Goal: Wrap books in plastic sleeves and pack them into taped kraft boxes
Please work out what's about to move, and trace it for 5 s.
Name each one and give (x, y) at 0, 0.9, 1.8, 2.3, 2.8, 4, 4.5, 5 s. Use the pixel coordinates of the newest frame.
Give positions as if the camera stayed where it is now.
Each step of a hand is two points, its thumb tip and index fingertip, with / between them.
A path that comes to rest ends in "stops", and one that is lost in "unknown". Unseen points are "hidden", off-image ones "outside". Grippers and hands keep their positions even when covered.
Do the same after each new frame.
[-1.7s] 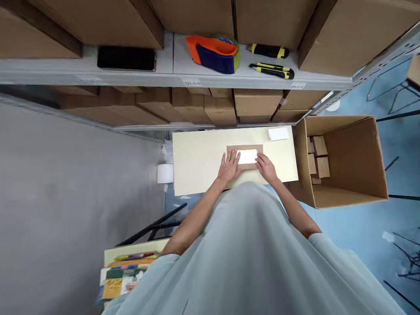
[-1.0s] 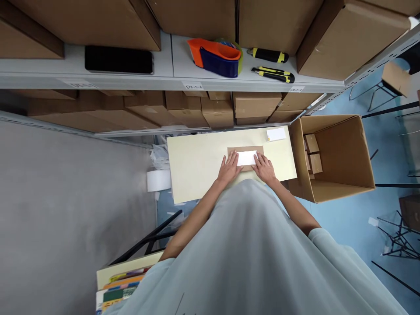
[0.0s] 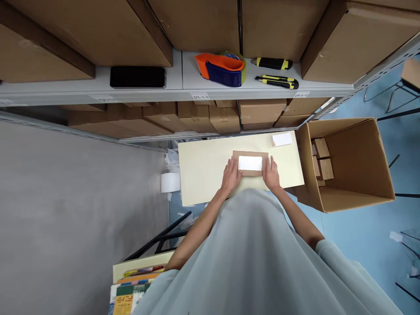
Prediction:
small kraft box with white label: (250, 164) (240, 158) stops
orange and blue tape dispenser: (221, 69) (221, 69) (215, 70) (228, 111) (249, 169) (263, 178) (270, 178) (269, 177)
left hand: (241, 170)/(238, 159) (223, 166)/(222, 158) (213, 89)/(211, 69) (214, 135)/(214, 123) (235, 165)/(236, 159) (253, 174)/(255, 173) (262, 175)/(264, 173) (264, 174)/(264, 172)
right hand: (264, 168)/(267, 158) (258, 164)/(256, 155) (218, 80)/(223, 73) (226, 122)/(230, 119) (247, 174)/(250, 171) (262, 184)/(265, 181) (270, 183)/(271, 179) (270, 183)/(271, 179)

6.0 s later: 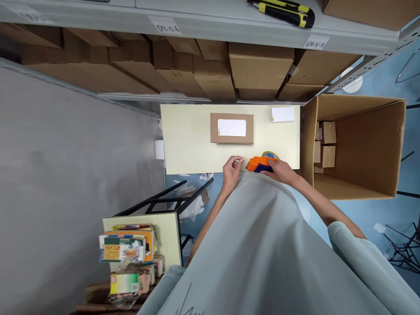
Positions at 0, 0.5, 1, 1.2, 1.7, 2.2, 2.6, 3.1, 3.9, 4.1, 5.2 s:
small kraft box with white label: (232, 129) (232, 129) (232, 129) (228, 125) (229, 125) (227, 124) (227, 126) (235, 120) (239, 120) (239, 120) (239, 137)
orange and blue tape dispenser: (262, 164) (276, 146) (272, 143) (269, 143) (269, 144) (266, 147) (259, 156) (255, 153) (261, 159) (278, 164) (249, 156)
left hand: (239, 158)/(239, 160) (237, 151)/(235, 152) (234, 144)/(233, 143) (232, 144)/(224, 141) (235, 143)/(234, 143) (230, 135)/(232, 136) (227, 129)/(218, 129) (239, 118)/(221, 107) (247, 117)/(235, 107) (248, 118)/(237, 108) (248, 128)/(240, 118)
right hand: (262, 171)/(267, 167) (272, 154)/(278, 148) (267, 150)/(274, 146) (264, 150)/(271, 146) (263, 151)/(270, 145) (260, 154)/(267, 150) (253, 162)/(259, 156) (250, 160)/(254, 156) (258, 165)/(261, 162) (273, 170)/(278, 168) (248, 162)/(252, 156)

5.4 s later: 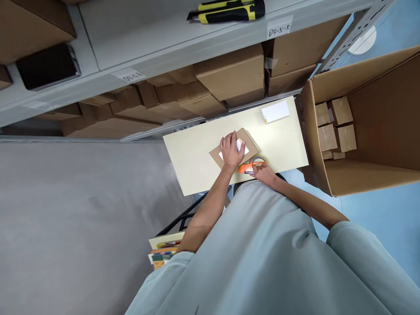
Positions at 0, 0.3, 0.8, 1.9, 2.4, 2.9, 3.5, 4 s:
small kraft box with white label: (234, 151) (235, 151) (242, 153) (237, 143) (238, 145) (239, 148) (233, 157) (180, 188)
orange and blue tape dispenser: (252, 166) (269, 172) (280, 145) (279, 166) (297, 162) (282, 152) (272, 133) (176, 69)
left hand: (244, 142)/(236, 132) (244, 142)/(237, 132) (252, 147)/(248, 135) (258, 157)/(260, 148) (259, 157)/(261, 150) (259, 160)/(262, 152) (249, 154)/(253, 151) (115, 102)/(129, 104)
right hand: (251, 175)/(254, 166) (268, 179)/(270, 172) (279, 154)/(282, 145) (275, 175)/(279, 165) (293, 171)/(300, 165) (275, 158)/(284, 154) (269, 141)/(280, 138) (169, 93)/(183, 77)

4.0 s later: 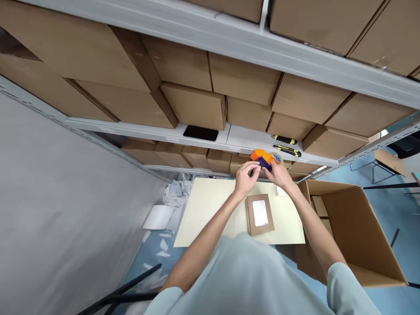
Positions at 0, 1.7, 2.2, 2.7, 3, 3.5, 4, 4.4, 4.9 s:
small kraft box with white label: (260, 214) (260, 212) (258, 212) (262, 208) (265, 215) (261, 215) (263, 222) (275, 221) (283, 225)
orange and blue tape dispenser: (265, 160) (256, 139) stops
left hand: (259, 168)/(261, 169) (257, 229)/(250, 226) (259, 230)/(255, 225) (264, 230)/(256, 223) (260, 216)/(252, 214) (260, 214)/(256, 210) (258, 220)/(257, 213) (260, 219)/(256, 214) (272, 220)/(267, 217)
right hand: (264, 168)/(267, 164) (279, 222)/(275, 222) unknown

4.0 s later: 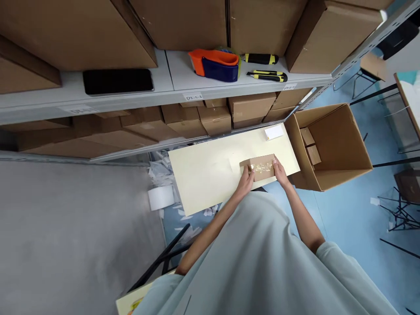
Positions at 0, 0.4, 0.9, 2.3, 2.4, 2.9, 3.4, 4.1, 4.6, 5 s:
small kraft box with white label: (259, 168) (269, 164) (278, 164) (300, 166) (297, 166) (289, 163) (296, 159) hidden hidden hidden
left hand: (253, 168)/(250, 163) (254, 167)/(249, 164) (267, 163)/(260, 163) unknown

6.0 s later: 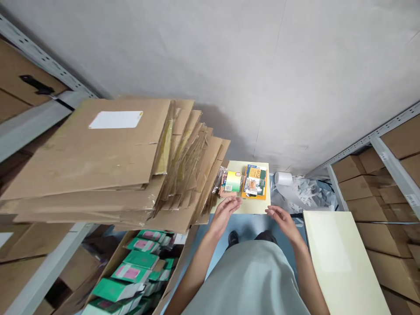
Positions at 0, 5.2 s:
green, white and yellow book: (255, 180) (407, 282)
right hand: (270, 210)/(266, 209) outside

